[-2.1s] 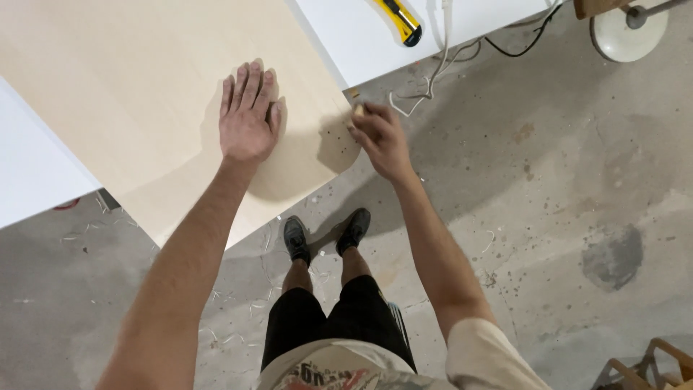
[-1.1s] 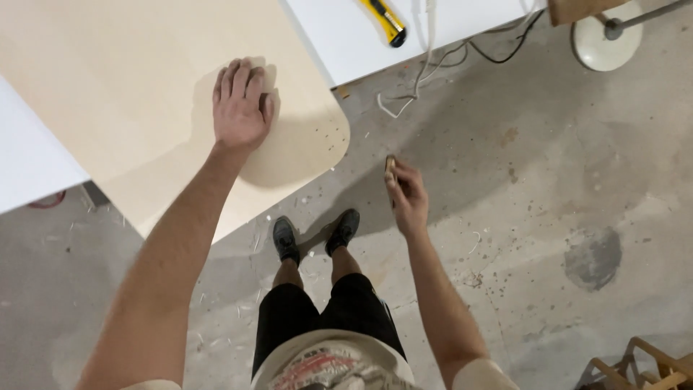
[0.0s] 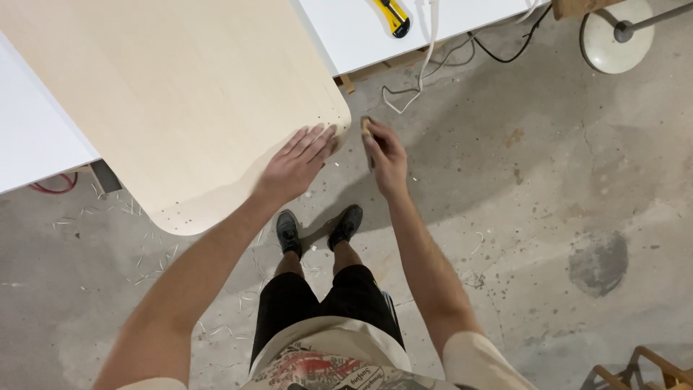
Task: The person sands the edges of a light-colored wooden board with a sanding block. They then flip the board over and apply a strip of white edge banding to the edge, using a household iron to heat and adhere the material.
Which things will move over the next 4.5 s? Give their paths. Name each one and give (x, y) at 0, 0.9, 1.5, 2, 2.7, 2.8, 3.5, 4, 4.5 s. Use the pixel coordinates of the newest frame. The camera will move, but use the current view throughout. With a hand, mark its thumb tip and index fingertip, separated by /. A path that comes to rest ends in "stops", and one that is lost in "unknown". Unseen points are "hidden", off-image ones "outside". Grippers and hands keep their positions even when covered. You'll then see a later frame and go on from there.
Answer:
light wooden board with rounded corners: (179, 87) (188, 109) (188, 113) (190, 108) (168, 73) stops
small wooden sanding block: (366, 130) (293, 173) (289, 171) (135, 215) (380, 205) (380, 210) (414, 209) (422, 200) (386, 182)
left hand: (325, 163)/(336, 140) (211, 214)/(197, 187) (138, 220)/(127, 204) (115, 219)/(115, 200) (243, 181)/(201, 148) (287, 173)/(259, 135) (322, 124)/(317, 85) (293, 37)/outside (319, 153)/(324, 122)
right hand: (370, 138)/(370, 124) (280, 186)/(281, 178) (273, 189)/(270, 182) (148, 230)/(139, 228) (371, 212)/(373, 203) (374, 218)/(377, 209) (407, 220)/(413, 209) (415, 214)/(420, 200) (382, 196)/(387, 181)

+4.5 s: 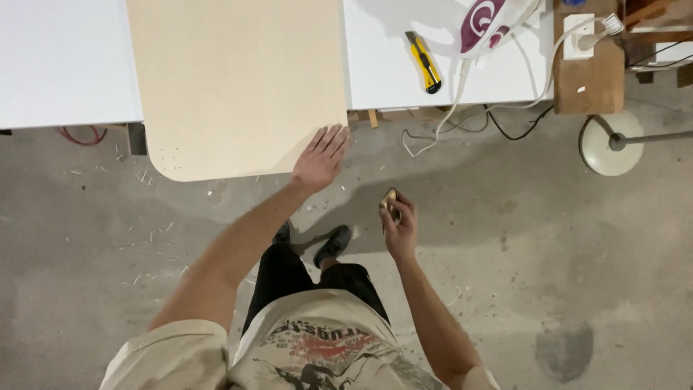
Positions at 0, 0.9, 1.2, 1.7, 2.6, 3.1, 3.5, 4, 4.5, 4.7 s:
light wooden board with rounded corners: (240, 60) (221, 42) (225, 36) (224, 44) (222, 30) (222, 30) (222, 30) (230, 43) (229, 56) (228, 59)
small wooden sanding block: (390, 202) (328, 127) (329, 74) outside (396, 187) (398, 166) (392, 163) (357, 152) (373, 108) (386, 82)
left hand: (340, 163)/(351, 139) (157, 130)/(135, 108) (171, 110)/(139, 97) (165, 106)/(132, 91) (333, 30)/(338, 14) (326, 42)/(332, 1) outside (170, 121)/(143, 97) (171, 176)/(167, 174) (177, 184)/(163, 177)
right hand: (384, 213)/(391, 201) (320, 128)/(324, 121) (324, 74)/(326, 67) outside (392, 186)/(403, 184) (394, 168)/(405, 164) (390, 164)/(401, 159) (353, 153)/(362, 145) (365, 111)/(371, 104) (374, 86)/(385, 74)

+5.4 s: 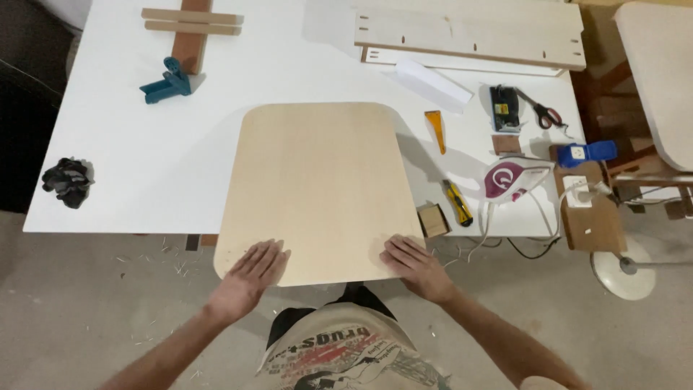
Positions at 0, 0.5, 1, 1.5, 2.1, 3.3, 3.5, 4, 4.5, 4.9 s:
light wooden board with rounded corners: (321, 190) (310, 44) (307, 8) (318, 25) outside (317, 57) (267, 99) (228, 80) (257, 72) (220, 89)
left hand: (269, 274)/(286, 253) outside outside (187, 31)/(203, 33) outside/(192, 16) outside/(33, 136) outside (161, 197)/(195, 188) (146, 224)/(197, 196) (122, 233)/(169, 206)
right hand: (395, 269)/(382, 254) (374, 18)/outside outside (458, 30)/(450, 25) (411, 61)/(402, 71) (440, 188)/(416, 159) (455, 199)/(423, 173) (410, 153)/(526, 95) (47, 195)/outside (503, 193)/(539, 127)

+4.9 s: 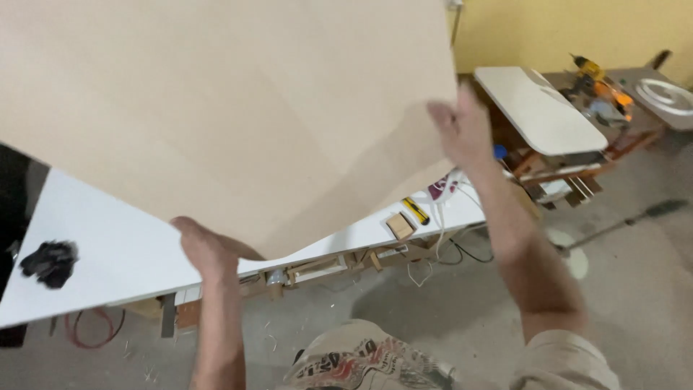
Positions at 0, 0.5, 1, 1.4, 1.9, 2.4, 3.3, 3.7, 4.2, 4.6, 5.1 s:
light wooden board with rounded corners: (249, 97) (351, 141) (516, 220) (555, 226) (551, 183) (531, 138) (509, 118) (506, 118) (500, 118) (515, 118) (516, 120)
left hand: (170, 222)/(192, 217) (274, 239)/(278, 238) (480, 249)/(459, 255) (546, 222)/(521, 231) (548, 173)/(531, 185) (529, 135)/(516, 147) (510, 113)/(499, 127) (513, 109)/(502, 128) (505, 115)/(493, 131) (516, 142)/(511, 152) (514, 144)/(517, 158)
right hand: (430, 98)/(437, 76) (493, 279)/(490, 291) (650, 342)/(630, 343) (682, 294)/(678, 313) (669, 197)/(667, 215) (642, 129)/(633, 143) (599, 107)/(595, 127) (589, 115)/(592, 128) (583, 122)/(583, 130) (589, 129)/(593, 119) (576, 147)/(574, 128)

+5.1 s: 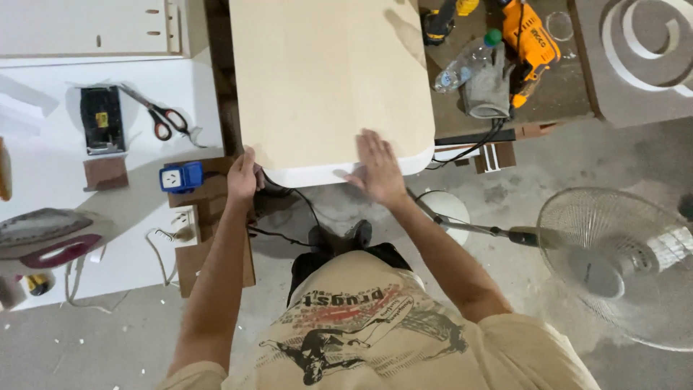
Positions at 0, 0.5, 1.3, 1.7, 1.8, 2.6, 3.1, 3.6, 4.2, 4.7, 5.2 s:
light wooden board with rounded corners: (330, 70) (356, 81) stops
gray-brown board with rounded corners: (644, 54) (644, 54) (644, 54) (644, 54) (644, 54) (644, 54) (644, 54) (644, 54) (652, 33) (671, 39) outside
coiled white edge banding strip: (648, 41) (648, 41) (648, 41) (648, 41) (648, 41) (648, 41) (648, 41) (648, 41) (651, 34) (671, 45) outside
left hand: (250, 149)/(259, 171) (330, 227)/(318, 206) (350, 348)/(329, 307) (382, 341)/(400, 326) (429, 366)/(442, 356) outside outside (677, 192)/(656, 192) (594, 100)/(565, 114) (626, 95)/(597, 111) outside
right hand: (341, 178)/(359, 135) (348, 204)/(311, 216) (364, 330)/(317, 306) (375, 326)/(377, 304) (410, 316)/(413, 299) outside outside outside outside outside outside

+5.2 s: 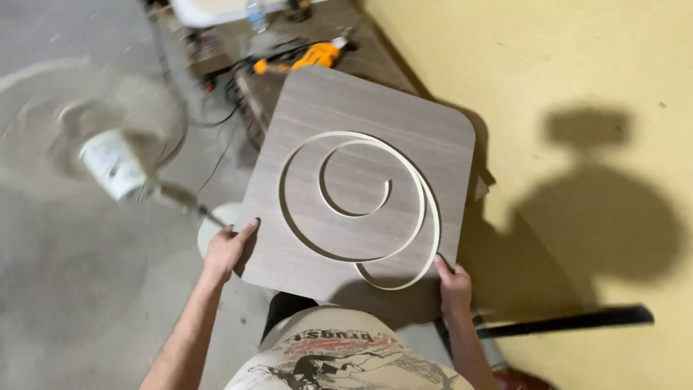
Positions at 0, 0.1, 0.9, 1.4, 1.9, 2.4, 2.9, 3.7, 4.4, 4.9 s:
gray-brown board with rounded corners: (355, 193) (340, 204) outside outside outside outside outside outside outside outside
coiled white edge banding strip: (358, 206) (344, 222) outside outside outside outside outside outside outside outside
left hand: (257, 221)/(246, 233) (240, 257)/(231, 270) outside outside outside outside outside outside outside outside
right hand: (430, 254)/(441, 263) (422, 256)/(437, 261) (161, 388)/(200, 350) (20, 354)/(52, 343) outside outside outside outside outside outside

